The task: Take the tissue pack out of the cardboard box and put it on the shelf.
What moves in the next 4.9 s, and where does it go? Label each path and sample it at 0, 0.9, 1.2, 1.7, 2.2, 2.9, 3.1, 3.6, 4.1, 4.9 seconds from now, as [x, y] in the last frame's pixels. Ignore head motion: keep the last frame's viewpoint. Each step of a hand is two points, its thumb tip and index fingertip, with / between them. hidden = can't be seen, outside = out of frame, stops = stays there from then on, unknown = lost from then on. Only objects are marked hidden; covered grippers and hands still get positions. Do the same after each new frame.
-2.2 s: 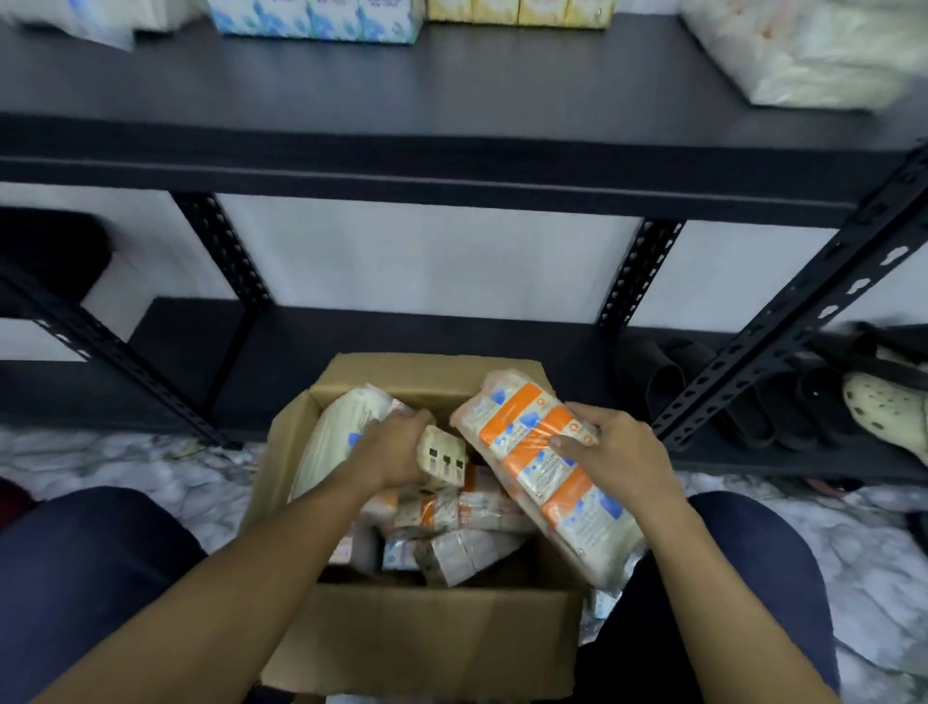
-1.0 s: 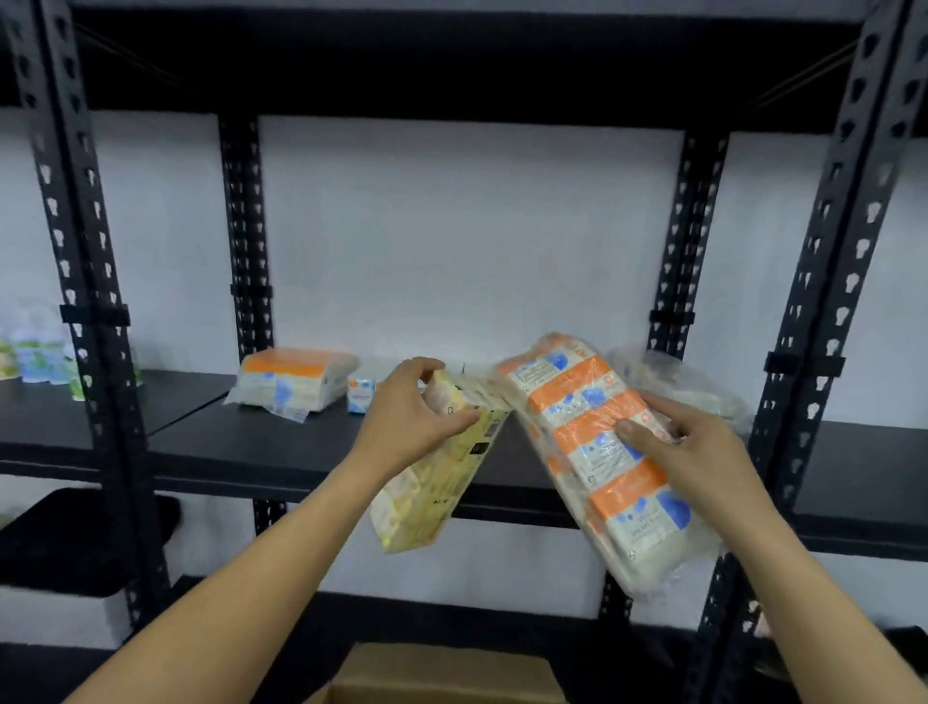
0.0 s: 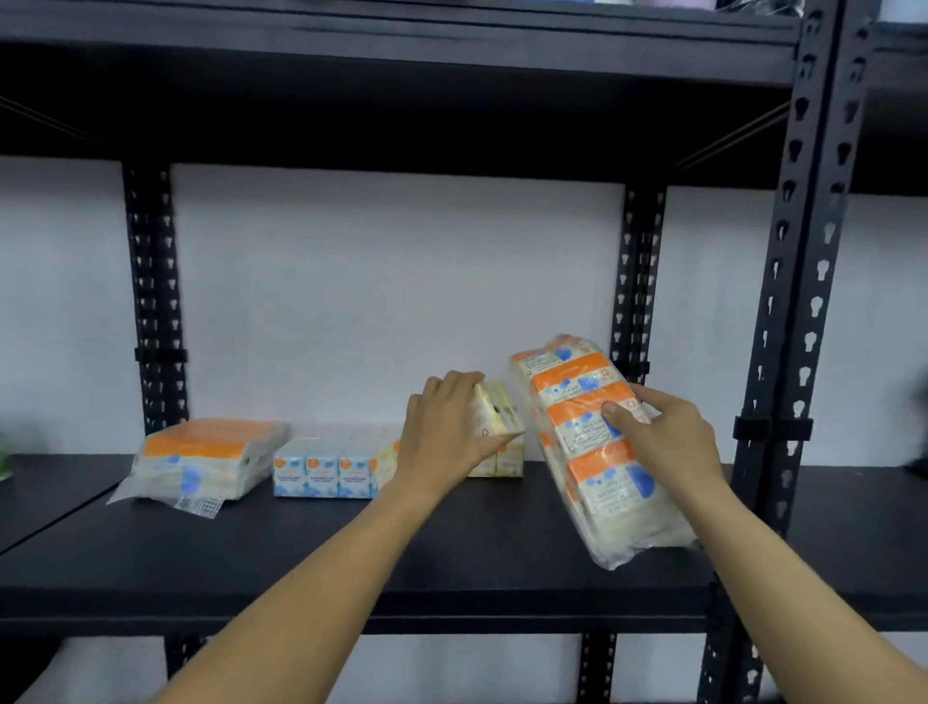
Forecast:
yellow pocket tissue multipack: [471, 424] [453, 488] [454, 489] [458, 488] [458, 488] [458, 488] [458, 488] [460, 490] [468, 475] [472, 471]
long orange-striped tissue pack: [597, 447] [604, 463] [608, 444] [630, 376] [635, 426] [633, 425] [639, 423] [640, 413] stops
left hand: [521, 430]/[481, 376] [536, 517]/[522, 457] [528, 468]/[523, 440] [596, 382]/[589, 359] [608, 416]/[593, 399] [607, 417]/[589, 397] [571, 416]/[559, 395] [415, 481]/[413, 461] [421, 505]/[417, 470] [413, 489]/[416, 449]
right hand: [608, 401]/[621, 383] [607, 411]/[620, 397] [610, 389]/[621, 377] [639, 335]/[651, 354] [610, 394]/[615, 387] [617, 385]/[638, 387] [588, 377]/[599, 360] [506, 487]/[528, 465] [499, 491]/[519, 454] [503, 489]/[518, 452]

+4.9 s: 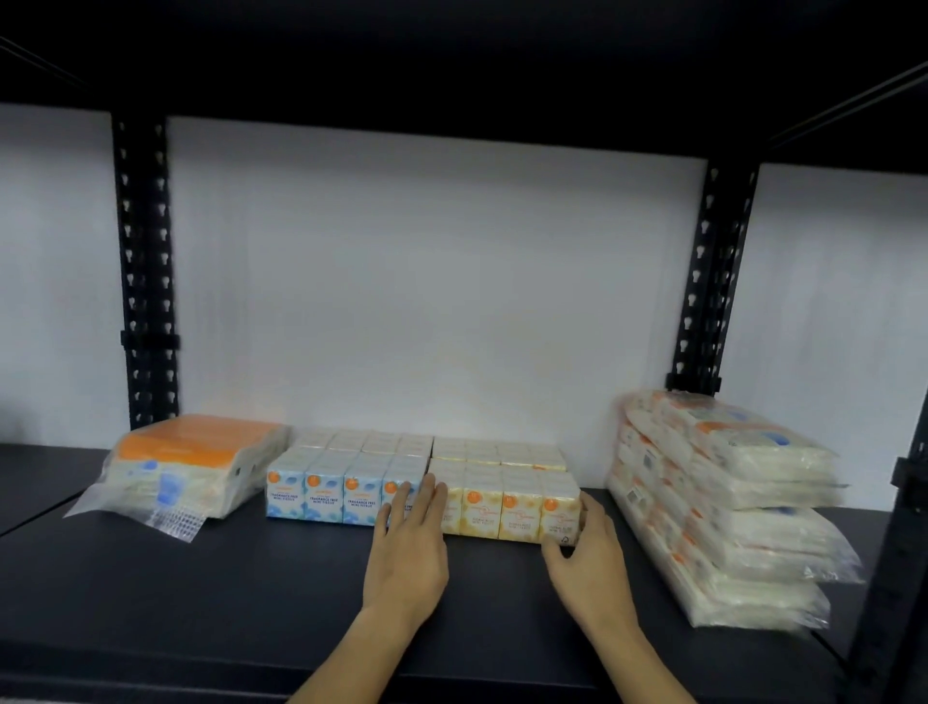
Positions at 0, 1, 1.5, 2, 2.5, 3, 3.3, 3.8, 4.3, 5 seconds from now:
left hand: [434, 524]/[438, 473] outside/[424, 632] outside outside outside outside outside outside outside outside
right hand: [547, 532]/[565, 486] outside/[474, 676] outside outside outside outside outside outside outside outside

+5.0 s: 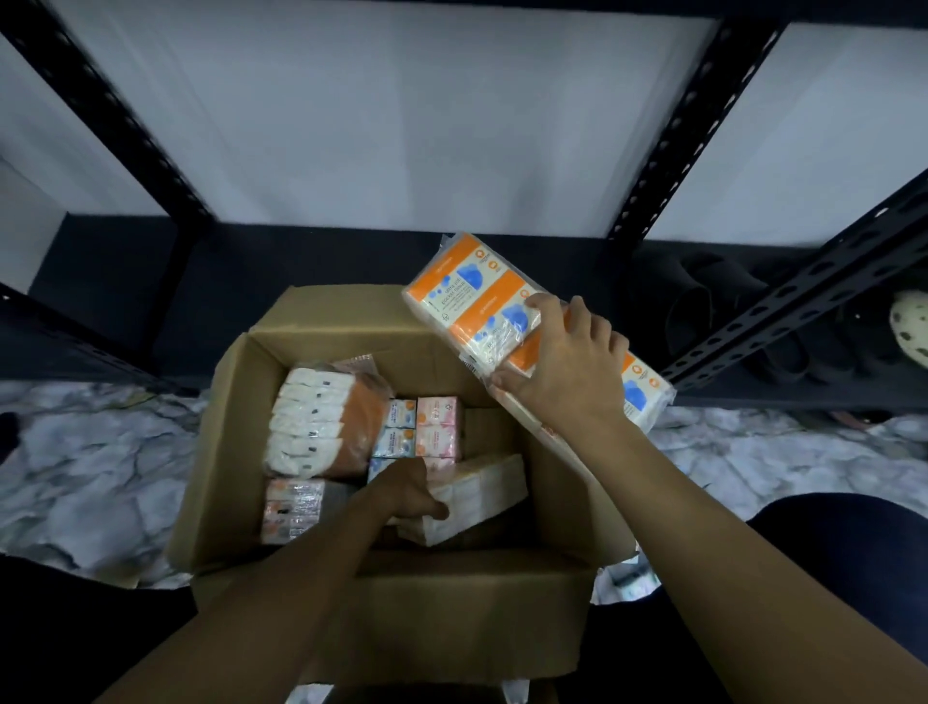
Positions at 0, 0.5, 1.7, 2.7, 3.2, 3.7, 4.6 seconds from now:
long orange-striped tissue pack: [534, 345] [545, 393] hidden hidden hidden hidden hidden
yellow pocket tissue multipack: [467, 498] [408, 437] hidden outside hidden hidden hidden
left hand: [447, 513]/[429, 477] [361, 483]/[364, 380] unknown
right hand: [491, 373]/[536, 303] [505, 389]/[535, 339] unknown

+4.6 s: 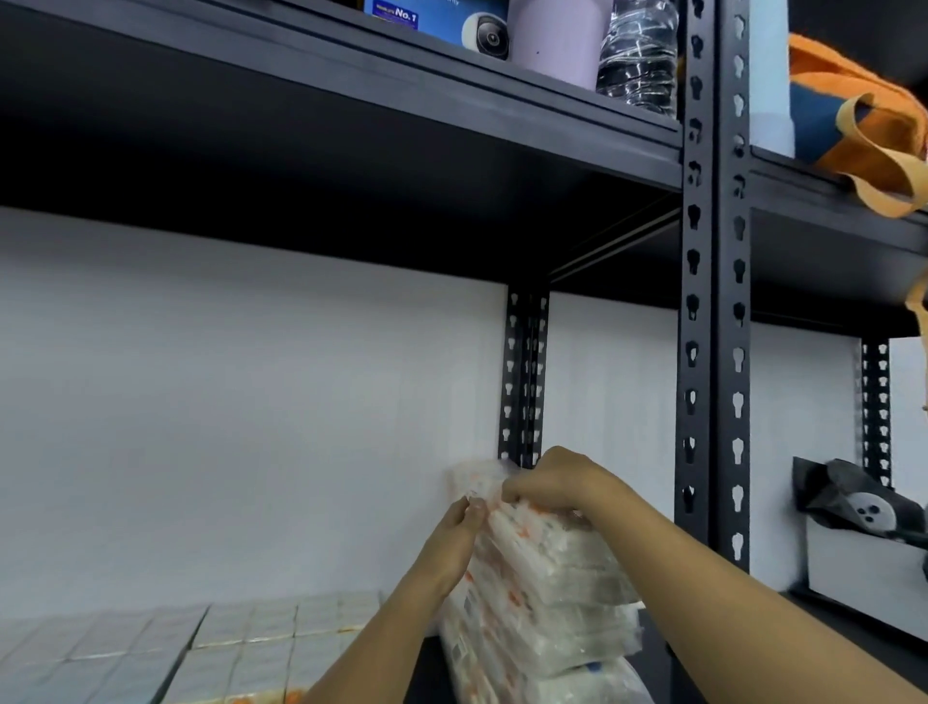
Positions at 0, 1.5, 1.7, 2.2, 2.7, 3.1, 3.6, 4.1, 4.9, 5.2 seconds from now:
left hand: [479, 495]/[485, 496] outside outside outside outside outside outside unknown
right hand: [510, 501]/[537, 499] outside outside outside outside outside outside unknown

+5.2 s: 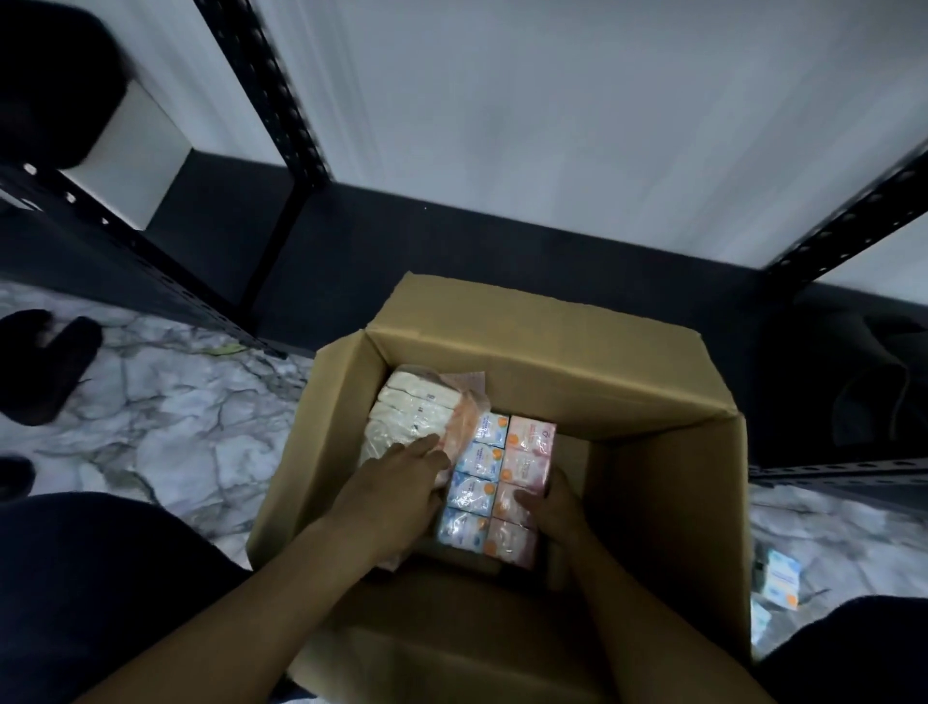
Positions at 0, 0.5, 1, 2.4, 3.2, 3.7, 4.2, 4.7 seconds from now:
pink pocket tissue multipack: [521, 491] [535, 495] [550, 504] [791, 558] hidden hidden hidden hidden
pink pocket tissue multipack: hidden [395, 546] [408, 544] [370, 569] hidden hidden hidden outside
left hand: [445, 483]/[456, 446] [416, 501]/[426, 467] [410, 562]/[397, 485] [341, 454]/[317, 375] unknown
right hand: [517, 504]/[535, 478] [537, 500]/[549, 481] [560, 508]/[565, 494] outside unknown

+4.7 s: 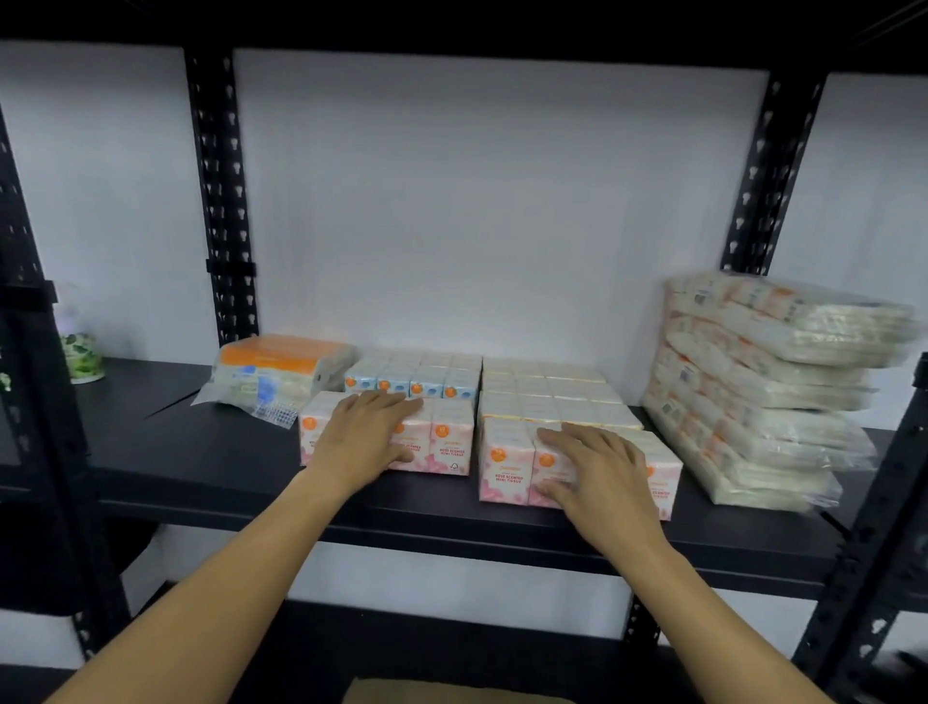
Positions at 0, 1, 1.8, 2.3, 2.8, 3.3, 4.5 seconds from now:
pink pocket tissue multipack: [387, 433] [400, 416] stops
left hand: [412, 448]/[419, 391] [420, 430]/[430, 379] [372, 583]/[395, 557] outside outside outside outside
right hand: [539, 476]/[541, 424] [533, 476]/[535, 426] [466, 596]/[457, 555] outside outside outside outside

